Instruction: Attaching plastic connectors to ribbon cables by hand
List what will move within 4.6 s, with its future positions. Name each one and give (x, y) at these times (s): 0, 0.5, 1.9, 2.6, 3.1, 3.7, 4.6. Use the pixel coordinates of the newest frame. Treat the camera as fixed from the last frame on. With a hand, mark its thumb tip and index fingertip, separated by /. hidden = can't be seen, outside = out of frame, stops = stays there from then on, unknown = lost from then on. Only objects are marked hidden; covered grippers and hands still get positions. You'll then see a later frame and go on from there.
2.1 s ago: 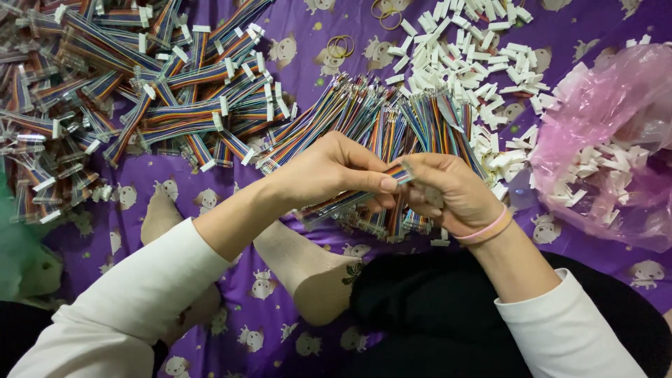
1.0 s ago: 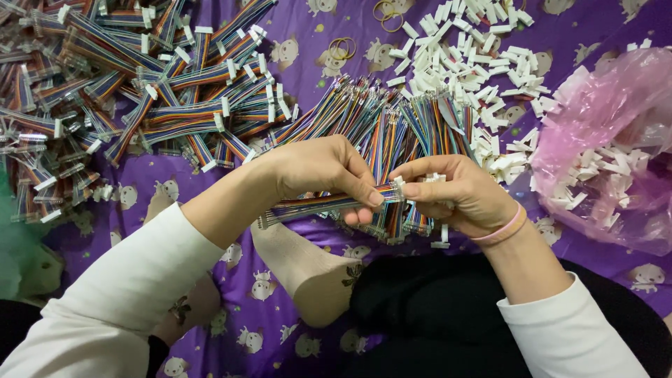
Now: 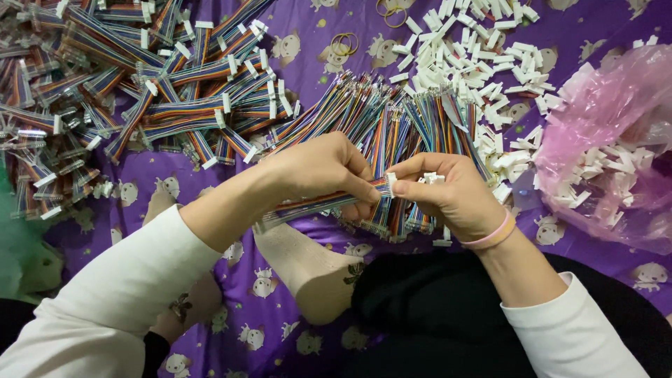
rainbow ribbon cable: (326, 203) (334, 192) (196, 135) stops
rainbow ribbon cable: hidden hidden hidden hidden (439, 148) (403, 126) (372, 150)
white plastic connector: (392, 185) (393, 177) (241, 145) stops
handful of white connectors: (432, 181) (431, 177) (444, 189) hidden hidden hidden hidden
left hand: (375, 196)/(371, 204) (383, 190)/(377, 205) (349, 174)/(331, 173) (393, 192)/(368, 193) (399, 151)/(394, 192) (401, 163)/(405, 169) (379, 86)/(391, 91)
right hand: (393, 187)/(390, 174) (389, 180)/(392, 164) (419, 138)/(410, 153) (408, 180)/(415, 204) (437, 219)/(473, 234) (391, 182)/(390, 183) (389, 212)/(395, 225)

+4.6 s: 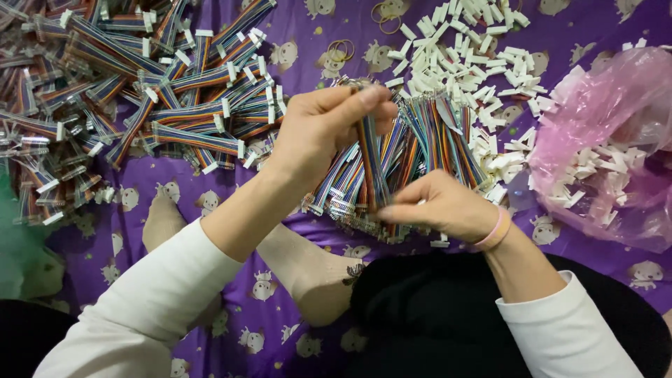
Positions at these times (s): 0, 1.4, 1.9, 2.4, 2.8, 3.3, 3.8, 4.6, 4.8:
rainbow ribbon cable: (371, 153) (361, 202) (354, 209) (352, 216) (352, 201) (352, 216) (332, 211) stops
white plastic connector: hidden (412, 170) (395, 178) (395, 183) (393, 185) (391, 187) (400, 193) stops
handful of white connectors: hidden (434, 188) (436, 203) (433, 203) (429, 195) (424, 186) (431, 185) stops
left hand: (376, 91)/(388, 96) (405, 185)/(406, 188) (398, 203)/(402, 202) (397, 216)/(397, 220) (396, 195)/(395, 199) (394, 216)/(396, 215) (384, 214)/(381, 215) (381, 208)/(378, 210) (380, 207)/(378, 209)
right hand: (388, 214)/(394, 226) (416, 170)/(405, 156) (403, 191)/(387, 188) (397, 189)/(386, 187) (388, 208)/(377, 203) (393, 192)/(384, 186) (405, 195)/(395, 186) stops

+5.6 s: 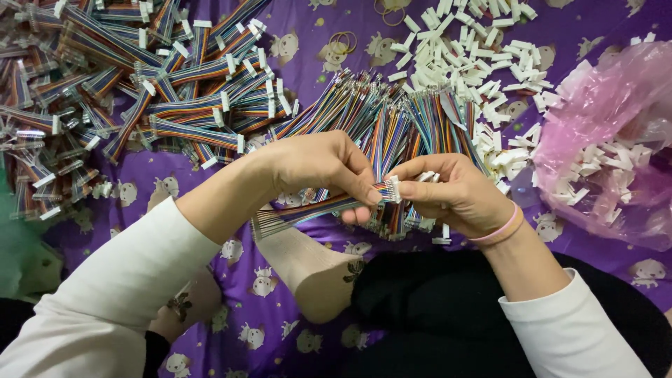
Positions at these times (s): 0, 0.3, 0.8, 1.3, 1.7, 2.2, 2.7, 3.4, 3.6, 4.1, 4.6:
rainbow ribbon cable: (326, 207) (320, 207) (318, 207) (327, 192) (335, 180) (245, 153) (151, 125) stops
rainbow ribbon cable: hidden hidden hidden hidden hidden hidden hidden (396, 176) (400, 134) (398, 106) (377, 108)
white plastic connector: (395, 189) (388, 187) (383, 185) (385, 182) (392, 173) (297, 160) (190, 145) stops
left hand: (376, 204)/(372, 205) (370, 204)/(367, 204) (370, 199)/(368, 203) (370, 191)/(371, 202) (376, 176)/(366, 186) (285, 151)/(258, 159) (415, 175)/(426, 169) (394, 195)/(399, 177) (366, 132)/(372, 143) (410, 155)/(417, 173) (393, 102)/(397, 122)
right hand: (395, 190)/(385, 180) (389, 186)/(384, 174) (382, 184)/(382, 174) (382, 183)/(384, 171) (390, 174)/(393, 168) (424, 139)/(417, 139) (426, 149)/(405, 145) (393, 183)/(408, 209) (431, 203)/(427, 231) (399, 176)/(401, 182) (387, 183)/(386, 188)

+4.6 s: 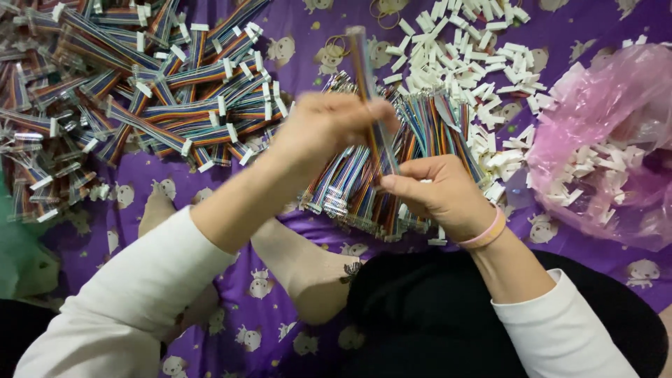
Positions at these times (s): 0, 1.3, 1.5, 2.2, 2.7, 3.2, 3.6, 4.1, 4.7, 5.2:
rainbow ribbon cable: (373, 110) (367, 203) (361, 205) (353, 197) (351, 196) (325, 203) (323, 199) (325, 196) (324, 195) (319, 199)
white plastic connector: hidden hidden hidden (407, 160) (404, 171) (392, 185) (392, 187) (392, 185) (390, 187) (385, 188)
left hand: (387, 104)/(392, 124) (397, 176)/(393, 180) (403, 180)/(399, 185) (397, 189)/(401, 187) (391, 188)/(399, 188) (374, 203)/(377, 207) (373, 200)/(375, 204) (375, 203)/(372, 203) (372, 203)/(368, 204) (369, 204)/(364, 206)
right hand: (383, 184)/(382, 189) (411, 149)/(411, 167) (409, 150)/(409, 177) (410, 165)/(397, 152) (403, 170)/(388, 172) (400, 188)/(387, 178) (400, 191)/(385, 180) (400, 189)/(389, 178) (399, 191)/(389, 179) (394, 192)/(388, 178)

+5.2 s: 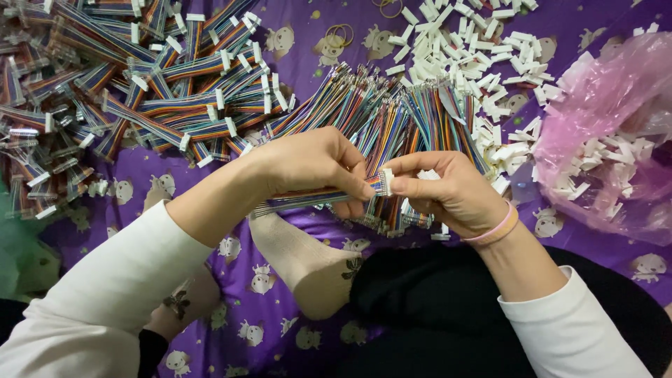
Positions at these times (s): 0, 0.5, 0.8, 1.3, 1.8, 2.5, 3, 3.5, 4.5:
rainbow ribbon cable: (319, 197) (315, 196) (319, 196) (319, 194) (323, 193) (325, 183) (163, 165) stops
rainbow ribbon cable: hidden hidden hidden hidden hidden hidden hidden (399, 176) (376, 153)
white plastic connector: (386, 183) (382, 184) (385, 188) (381, 181) (381, 181) (377, 175) (203, 192) stops
left hand: (371, 199)/(365, 201) (367, 199)/(363, 200) (369, 202)/(366, 203) (365, 190)/(368, 194) (365, 189)/(365, 204) (363, 176)/(357, 195) (365, 211)/(374, 184) (386, 203)/(401, 180) (387, 132)/(396, 146)
right hand: (395, 187)/(389, 172) (382, 187)/(380, 174) (384, 191)/(380, 178) (382, 188)/(383, 176) (375, 186)/(378, 171) (377, 178)/(380, 169) (416, 135)/(407, 152) (398, 170)/(398, 206) (376, 223)/(384, 234)

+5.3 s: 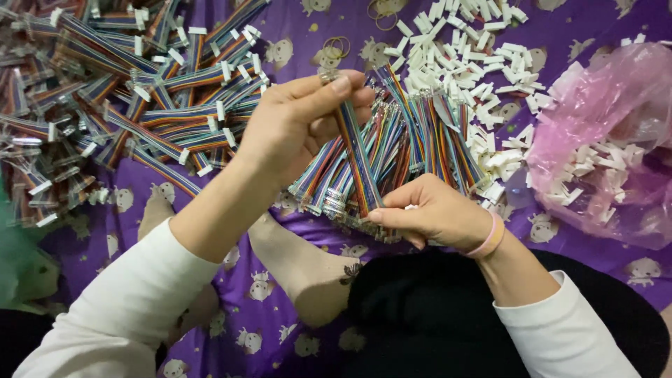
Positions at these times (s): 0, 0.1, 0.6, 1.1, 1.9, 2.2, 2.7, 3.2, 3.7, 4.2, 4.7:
rainbow ribbon cable: (354, 147) (356, 164) (367, 213) (361, 215) (346, 199) (341, 202) (346, 201) (334, 216) (322, 206) (319, 205) (316, 205)
handful of white connectors: hidden hidden hidden hidden (422, 165) (419, 176) (425, 195) (419, 185) stops
left hand: (345, 83)/(361, 80) (369, 106)/(378, 121) (400, 181)/(397, 184) (403, 186)/(395, 192) (390, 176)/(396, 181) (386, 190)/(394, 187) (388, 188)/(398, 184) (379, 225)/(379, 230) (374, 210)/(375, 213) (370, 205)/(371, 208) (368, 206)/(366, 209)
right hand: (368, 217)/(414, 232) (379, 201)/(386, 222) (405, 152)/(387, 158) (400, 156)/(393, 164) (409, 169)/(399, 149) (409, 159)/(392, 146) (401, 176)/(384, 167) (387, 204)/(382, 188) (390, 196)/(380, 185) stops

